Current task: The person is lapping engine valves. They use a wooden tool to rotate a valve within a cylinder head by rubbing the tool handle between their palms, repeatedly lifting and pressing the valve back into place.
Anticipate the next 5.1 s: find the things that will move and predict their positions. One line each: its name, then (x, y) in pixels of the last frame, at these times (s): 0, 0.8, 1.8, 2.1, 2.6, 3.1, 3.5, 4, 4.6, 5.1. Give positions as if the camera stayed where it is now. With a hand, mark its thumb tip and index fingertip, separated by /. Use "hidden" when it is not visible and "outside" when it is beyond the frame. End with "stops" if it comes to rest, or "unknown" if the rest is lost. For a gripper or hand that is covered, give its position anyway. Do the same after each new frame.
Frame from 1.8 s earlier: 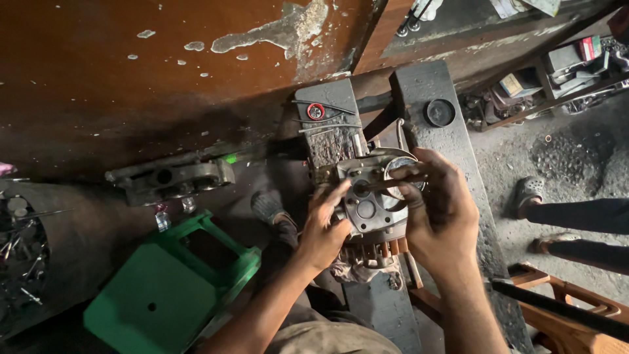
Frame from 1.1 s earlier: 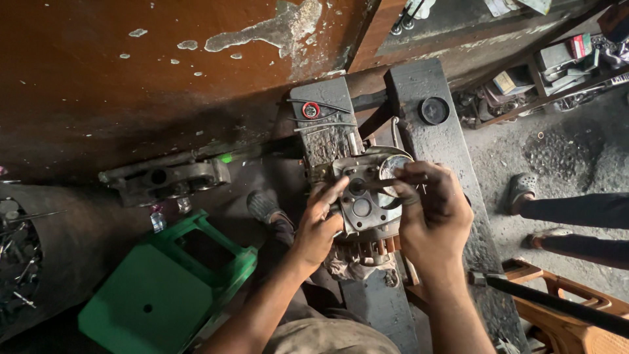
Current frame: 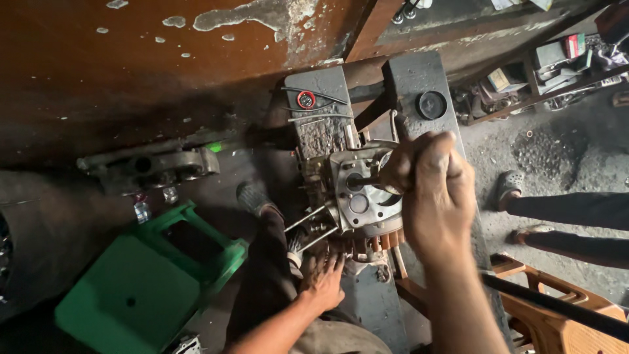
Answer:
wooden valve lapping stick: (371, 181) hidden hidden hidden (445, 149) (376, 175) (376, 175) (377, 176) (386, 178) (376, 178)
left hand: (341, 291)/(341, 252) (423, 154)/(410, 80) (457, 142)/(439, 71) (440, 83)/(421, 19) (462, 124)/(425, 54) (454, 157)/(428, 94) (447, 136)/(422, 70) (460, 184)/(433, 113) (260, 155)/(260, 133) (447, 131)/(434, 84)
right hand: (448, 140)/(407, 179) (457, 104)/(428, 76) (459, 126)/(427, 105) (425, 164)/(404, 128) (447, 141)/(422, 115) (469, 122)/(432, 105) (449, 140)/(426, 116) (478, 116)/(463, 88) (490, 142)/(462, 168) (436, 155)/(405, 127)

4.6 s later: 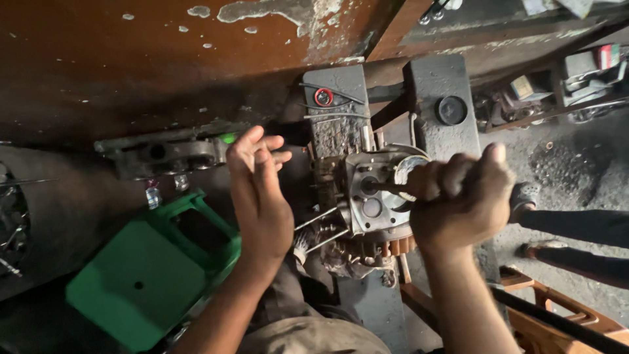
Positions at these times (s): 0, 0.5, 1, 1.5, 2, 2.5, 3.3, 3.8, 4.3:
wooden valve lapping stick: (393, 188) (383, 187) (374, 186) (410, 180) (392, 196) (381, 192) (398, 191) (401, 192) (399, 182)
left hand: (270, 159)/(271, 136) (458, 147)/(446, 98) (446, 199)/(423, 123) (460, 225)/(429, 149) (366, 243)/(388, 201) (358, 228)/(384, 195) (343, 234)/(347, 183) (345, 218)/(354, 178) (346, 218)/(351, 178)
right hand: (500, 159)/(470, 183) (444, 168)/(415, 138) (454, 143)/(446, 117) (485, 120)/(482, 95) (564, 200)/(514, 171) (510, 233)/(510, 207) (414, 195)/(410, 182) (442, 188)/(428, 177) (434, 184)/(434, 170)

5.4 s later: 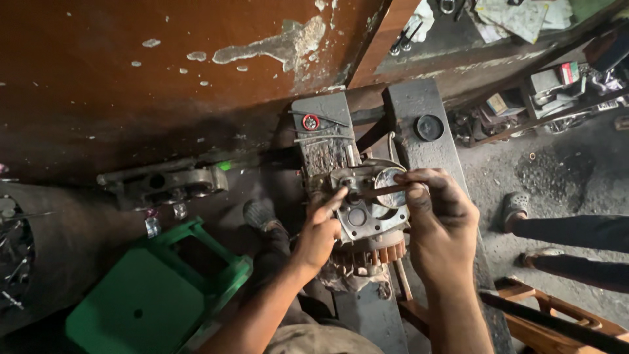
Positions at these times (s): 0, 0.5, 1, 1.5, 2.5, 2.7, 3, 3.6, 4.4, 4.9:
wooden valve lapping stick: (385, 191) (381, 196) (383, 202) (381, 198) (398, 195) (401, 194) hidden hidden (397, 195) (404, 191)
left hand: (336, 230)/(347, 192) (334, 320)/(359, 296) (344, 314)/(351, 281) (335, 317)/(339, 291) (424, 129)/(409, 83) (474, 256)/(436, 174) (433, 139)/(407, 85) (437, 183)/(399, 121) (445, 205)/(407, 134) (462, 279)/(415, 196)
right hand: (411, 191)/(406, 184) (408, 193)/(400, 184) (414, 174)/(400, 189) (446, 158)/(428, 195) (414, 197)/(400, 171) (473, 116)/(465, 96) (430, 166)/(415, 137) (431, 138)/(423, 122) (460, 124)/(444, 108) (476, 111)/(467, 92)

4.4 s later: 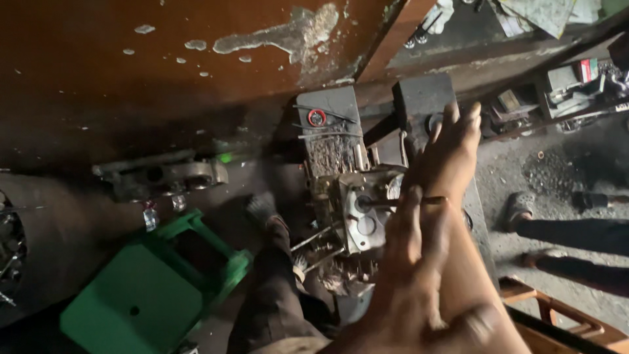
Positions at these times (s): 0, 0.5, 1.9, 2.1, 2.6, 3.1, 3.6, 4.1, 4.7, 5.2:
wooden valve lapping stick: (401, 202) (409, 198) (377, 208) hidden hidden hidden hidden (394, 207) (392, 205) (387, 208)
left hand: (458, 226)/(419, 140) (470, 304)/(422, 207) (346, 224)/(327, 185) (434, 134)/(433, 84) (418, 112)/(408, 65) (434, 150)/(418, 90) (447, 227)/(422, 149) (478, 288)/(440, 186) (413, 305)/(385, 235) (364, 239)/(349, 196)
right hand: (475, 125)/(457, 104) (494, 111)/(483, 88) (474, 144)/(426, 165) (435, 182)/(396, 160) (412, 195)/(402, 167) (428, 179)/(403, 155) (457, 145)/(437, 128) (473, 140)/(463, 120) (501, 119)/(462, 97) (482, 166)/(433, 186)

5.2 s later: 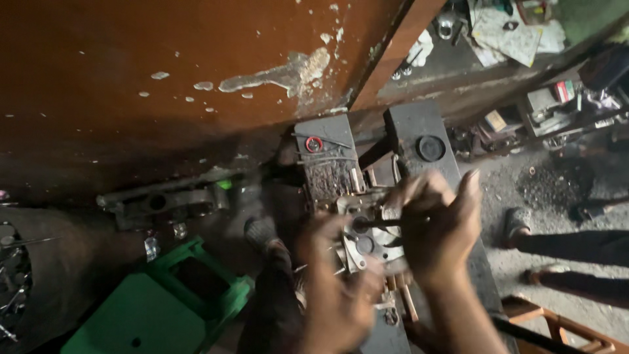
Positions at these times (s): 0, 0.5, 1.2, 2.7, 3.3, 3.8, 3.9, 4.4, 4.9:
wooden valve lapping stick: (385, 223) (399, 220) hidden (384, 225) (381, 222) (382, 224) (382, 225) (383, 227) (401, 218)
left hand: (365, 252)/(349, 213) (477, 280)/(424, 189) (425, 169)/(402, 122) (300, 241)/(286, 221) (416, 244)/(401, 186) (434, 164)/(411, 116) (434, 157)/(420, 111) (468, 251)/(443, 185) (467, 309)/(413, 220)
right hand: (470, 181)/(426, 201) (461, 149)/(445, 140) (429, 215)/(414, 189) (416, 225)/(405, 216) (489, 176)/(438, 154) (428, 205)/(413, 177) (422, 213)/(409, 182) (465, 173)/(438, 152) (478, 148)/(475, 129)

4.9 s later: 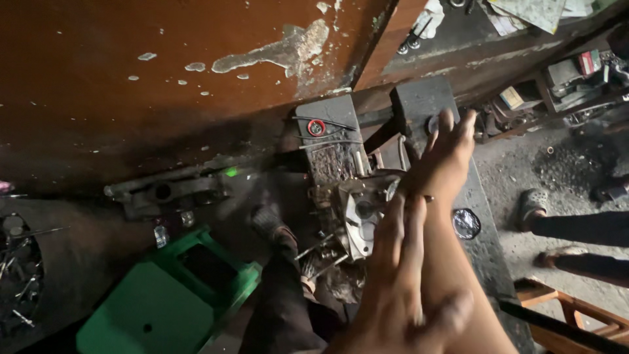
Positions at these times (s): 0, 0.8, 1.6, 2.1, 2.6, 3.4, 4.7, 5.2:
wooden valve lapping stick: (398, 204) (389, 215) (386, 212) (391, 211) (386, 209) (382, 205) (398, 220) (391, 223)
left hand: (463, 292)/(408, 205) (406, 218)/(415, 191) (400, 207)/(391, 200) (405, 207)/(407, 196) (403, 206)/(389, 199) (395, 201)/(393, 196) (419, 225)/(421, 208) (403, 221)/(399, 213)
right hand: (477, 129)/(475, 110) (379, 242)/(386, 212) (366, 278)/(371, 217) (354, 278)/(366, 220) (360, 275)/(371, 216) (359, 274)/(369, 216) (371, 293)/(373, 278) (402, 286)/(422, 277)

